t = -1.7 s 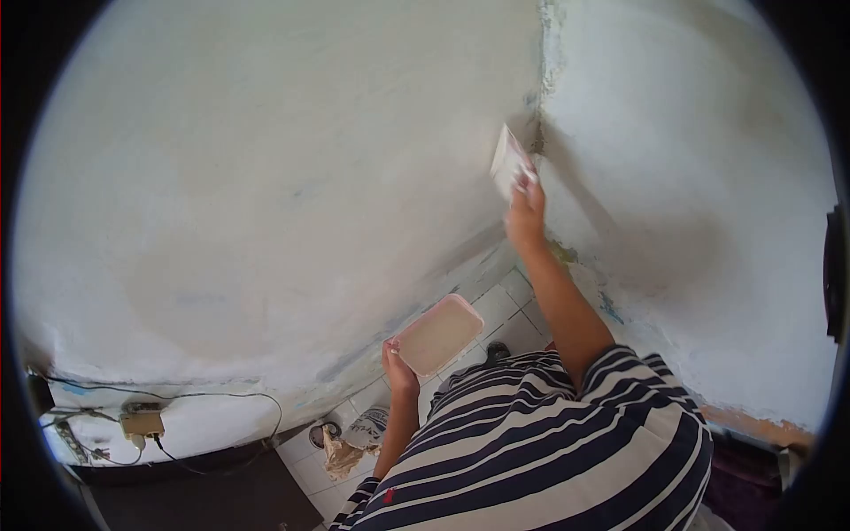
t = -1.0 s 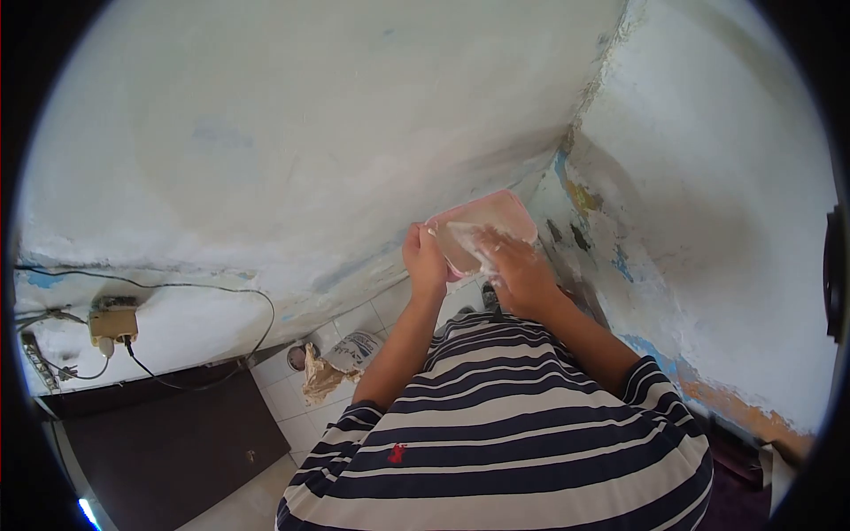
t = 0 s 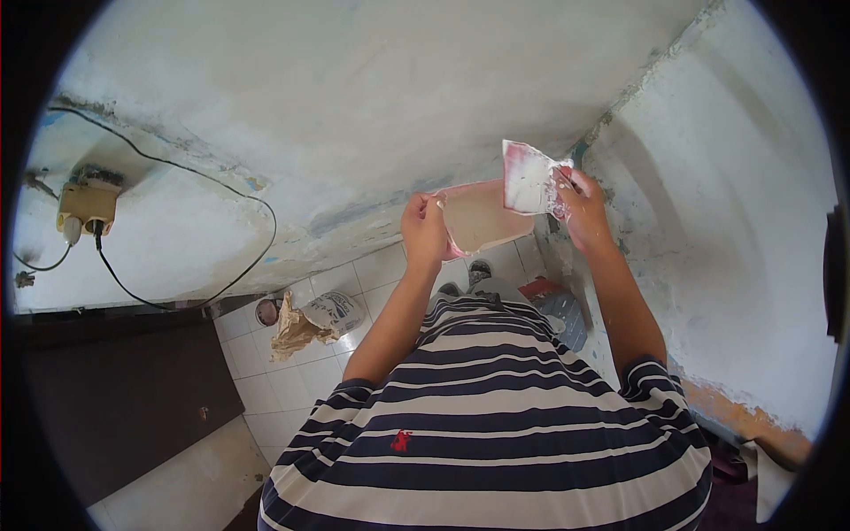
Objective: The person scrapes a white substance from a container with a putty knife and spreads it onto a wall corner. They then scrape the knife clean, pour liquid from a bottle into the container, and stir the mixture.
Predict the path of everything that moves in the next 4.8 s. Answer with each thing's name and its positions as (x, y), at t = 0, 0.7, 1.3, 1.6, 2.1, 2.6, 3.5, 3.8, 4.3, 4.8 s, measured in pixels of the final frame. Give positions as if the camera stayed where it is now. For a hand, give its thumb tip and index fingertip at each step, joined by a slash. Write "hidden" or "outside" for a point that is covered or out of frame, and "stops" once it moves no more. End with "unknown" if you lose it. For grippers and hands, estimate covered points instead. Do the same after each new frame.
pink rectangular plastic container: (481, 216) (472, 200) (470, 191) (468, 191) (471, 213) (467, 216) (473, 194) (474, 192) (488, 212) (486, 229)
red plastic putty knife: (534, 179) (496, 211) (511, 231) (525, 239) (544, 196) (495, 202) (514, 237) (564, 225) (528, 198) (505, 225)
left hand: (439, 195)/(440, 204) (415, 184)/(430, 185) (413, 182)/(424, 189) (411, 184)/(422, 188) (426, 201)/(431, 202) (418, 198)/(434, 201) (414, 190)/(431, 182) (415, 191)/(428, 188) (450, 201)/(454, 198) (460, 212)/(458, 210)
right hand: (552, 179)/(545, 176) (511, 249)/(493, 220) (524, 265)/(507, 246) (547, 264)/(536, 248) (569, 195)/(562, 183) (515, 241)/(495, 217) (525, 275)/(509, 258) (585, 249)/(582, 230) (545, 198)/(522, 183) (510, 228)/(504, 219)

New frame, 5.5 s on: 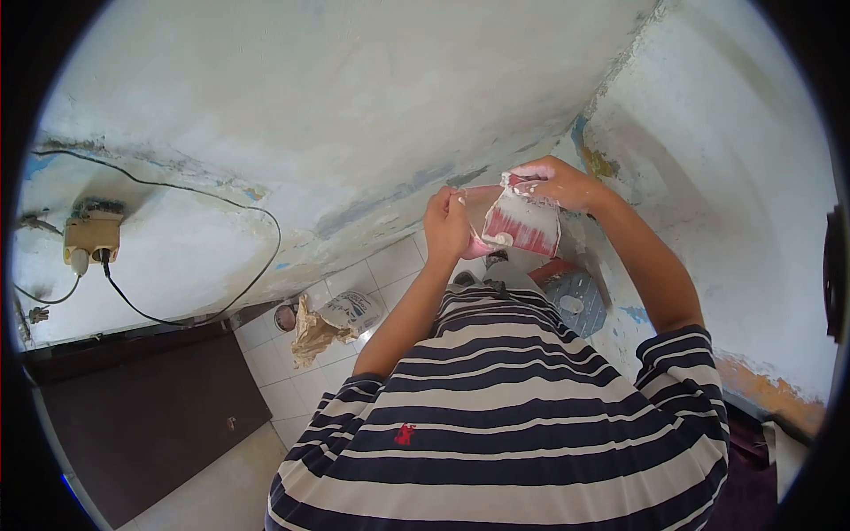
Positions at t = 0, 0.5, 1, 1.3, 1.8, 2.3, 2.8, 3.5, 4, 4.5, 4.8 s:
pink rectangular plastic container: (483, 212) (502, 201) (500, 191) (499, 193) (477, 189) (477, 185) (479, 181) (479, 174) (487, 176) (483, 181) (485, 184)
red plastic putty knife: (523, 219) (605, 144) (661, 73) (650, 28) (633, 23) (636, 33) (654, 33) (655, 17) (624, 11) (658, 23) (654, 18)
left hand: (457, 196)/(461, 200) (451, 182)/(463, 187) (456, 175)/(464, 181) (456, 177)/(462, 184) (435, 172)/(440, 181) (432, 165)/(440, 176) (437, 161)/(441, 172) (438, 159)/(444, 169) (445, 163)/(451, 172) (436, 171)/(446, 179) (442, 175)/(450, 182)
right hand: (523, 200)/(507, 190) (629, 150)/(617, 134) (657, 89)/(655, 80) (638, 37)/(656, 29) (618, 32)/(640, 21) (615, 47)/(643, 38) (629, 36)/(655, 29) (635, 31)/(668, 20) (610, 30)/(639, 13) (641, 34)/(672, 24) (635, 29)/(655, 13)

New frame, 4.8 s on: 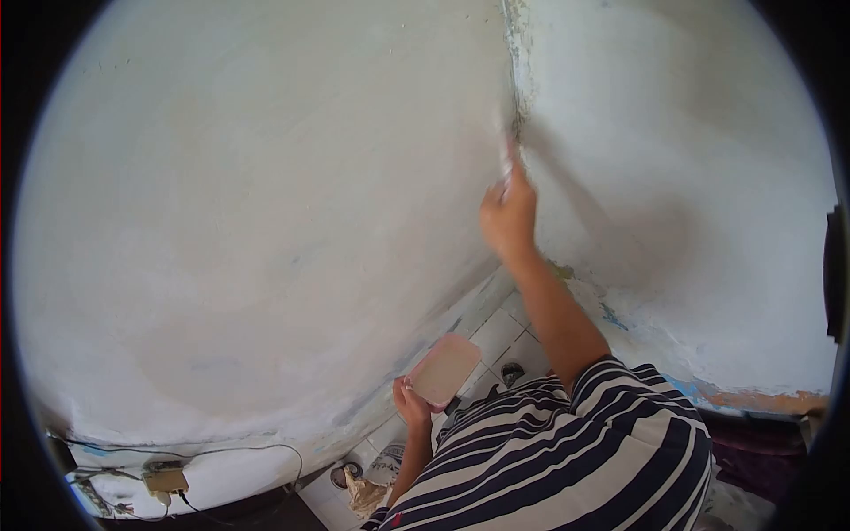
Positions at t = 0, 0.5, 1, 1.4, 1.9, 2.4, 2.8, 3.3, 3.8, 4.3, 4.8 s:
red plastic putty knife: (506, 149) (505, 114) (497, 181) (471, 210) (486, 213) (473, 243) (423, 236) (467, 159) (509, 173) (524, 151) (501, 148)
right hand: (491, 184)/(504, 139) (498, 147)/(508, 107) (489, 214)/(507, 167) (467, 241)/(480, 191) (485, 239)/(490, 189) (478, 272)/(476, 229) (445, 277)/(439, 233) (477, 201)/(490, 157) (495, 204)/(511, 157) (513, 188)/(527, 140) (494, 177)/(509, 140)

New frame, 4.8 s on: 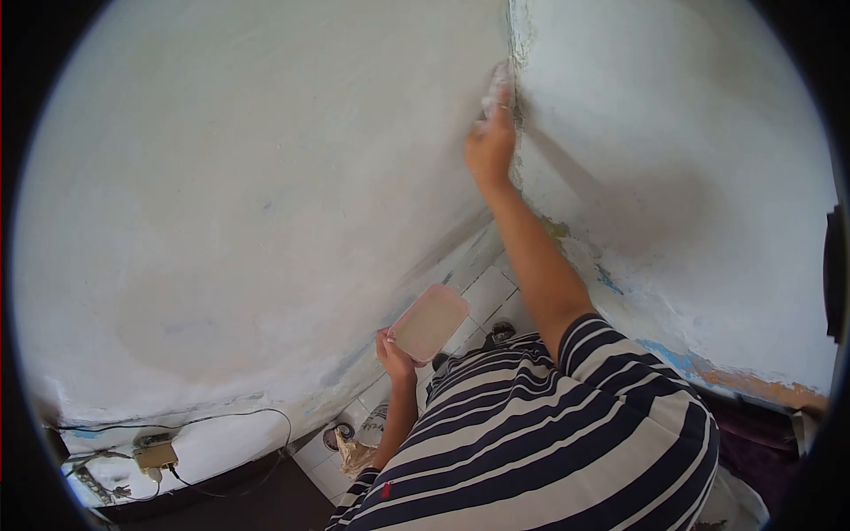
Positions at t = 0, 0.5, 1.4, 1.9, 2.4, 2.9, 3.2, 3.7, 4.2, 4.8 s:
red plastic putty knife: (495, 92) (486, 102) (490, 138) (521, 114) (514, 87) (487, 99) (522, 105) (529, 57) (524, 34) (487, 59)
right hand: (487, 122)/(504, 84) (482, 129)/(495, 90) (480, 178)/(493, 134) (496, 146)/(521, 104) (504, 124)/(520, 81) (483, 136)/(495, 91) (512, 129)/(522, 82) (514, 98)/(523, 55) (517, 70)/(522, 31) (494, 98)/(497, 52)

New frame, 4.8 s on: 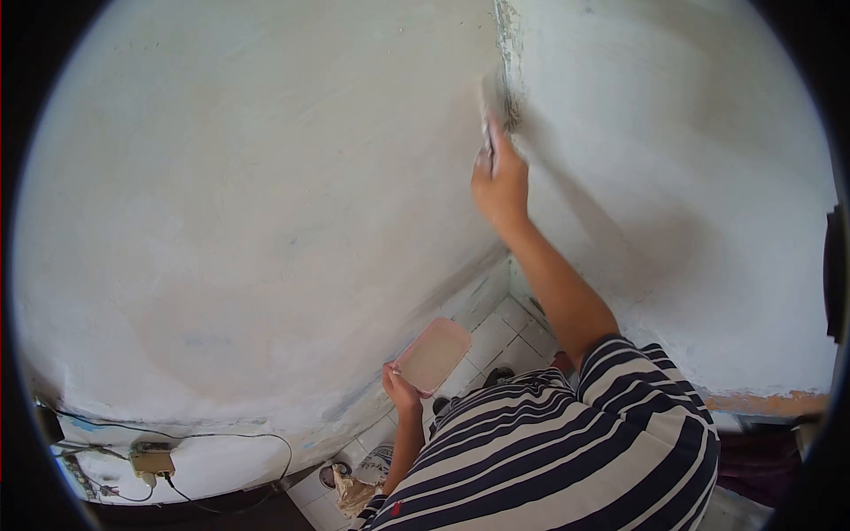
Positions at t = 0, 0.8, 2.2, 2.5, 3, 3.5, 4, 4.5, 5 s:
pink rectangular plastic container: (433, 356) (438, 365) (434, 362) (435, 359) (442, 350) (464, 314) (467, 312) (470, 316) (478, 325)
red plastic putty knife: (486, 119) (504, 157) (501, 159) (521, 159) (498, 250) (478, 299) (509, 339) (500, 303) (504, 324)
left hand: (391, 368)/(402, 365) (398, 371)/(408, 372) (393, 367)/(403, 370) (397, 370)/(406, 371) (396, 357)/(408, 359) (424, 307)/(433, 312) (417, 318)/(428, 320) (441, 319)/(439, 317) (449, 317)/(449, 317)
right hand: (492, 154)/(494, 113) (497, 187)/(509, 154) (491, 192)/(505, 155) (510, 193)/(528, 158) (523, 261)/(513, 242) (509, 320)/(485, 303) (535, 354)/(506, 346) (517, 305)/(500, 303) (509, 311)/(498, 304)

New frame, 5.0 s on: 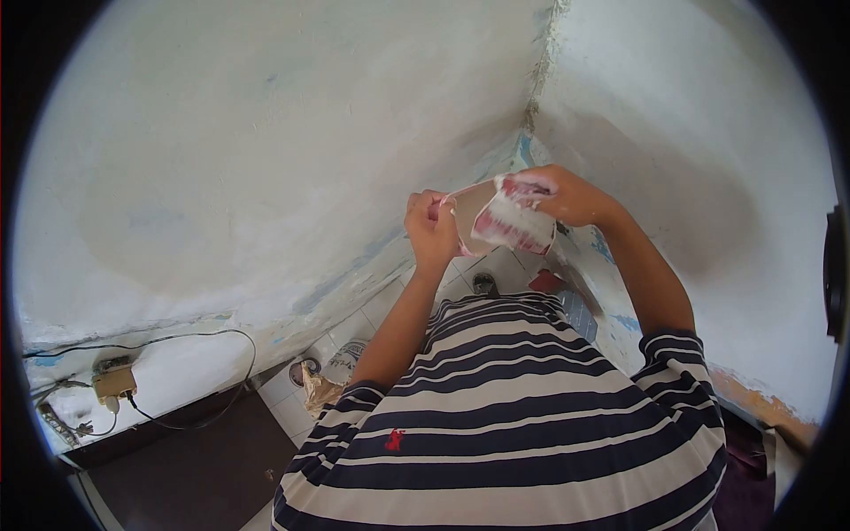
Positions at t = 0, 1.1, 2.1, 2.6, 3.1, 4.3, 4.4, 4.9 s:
pink rectangular plastic container: (481, 216) (475, 197) (481, 207) (481, 215) (449, 243) (428, 249) (429, 247) (427, 260)
red plastic putty knife: (515, 218) (480, 226) (487, 224) (501, 186) (571, 69) (501, 34) (519, 63) (538, 69)
left hand: (448, 201)/(448, 202) (424, 186)/(428, 187) (434, 186)/(438, 186) (427, 185)/(439, 196) (392, 223)/(407, 233) (380, 241)/(388, 246) (376, 239)/(383, 243) (373, 249)/(384, 257)
right hand: (524, 204)/(510, 194) (515, 226)/(489, 218) (503, 227)/(486, 218) (529, 172)/(517, 158) (569, 85)/(580, 62) (501, 71)/(522, 30) (505, 99)/(526, 54) (521, 98)/(548, 62)

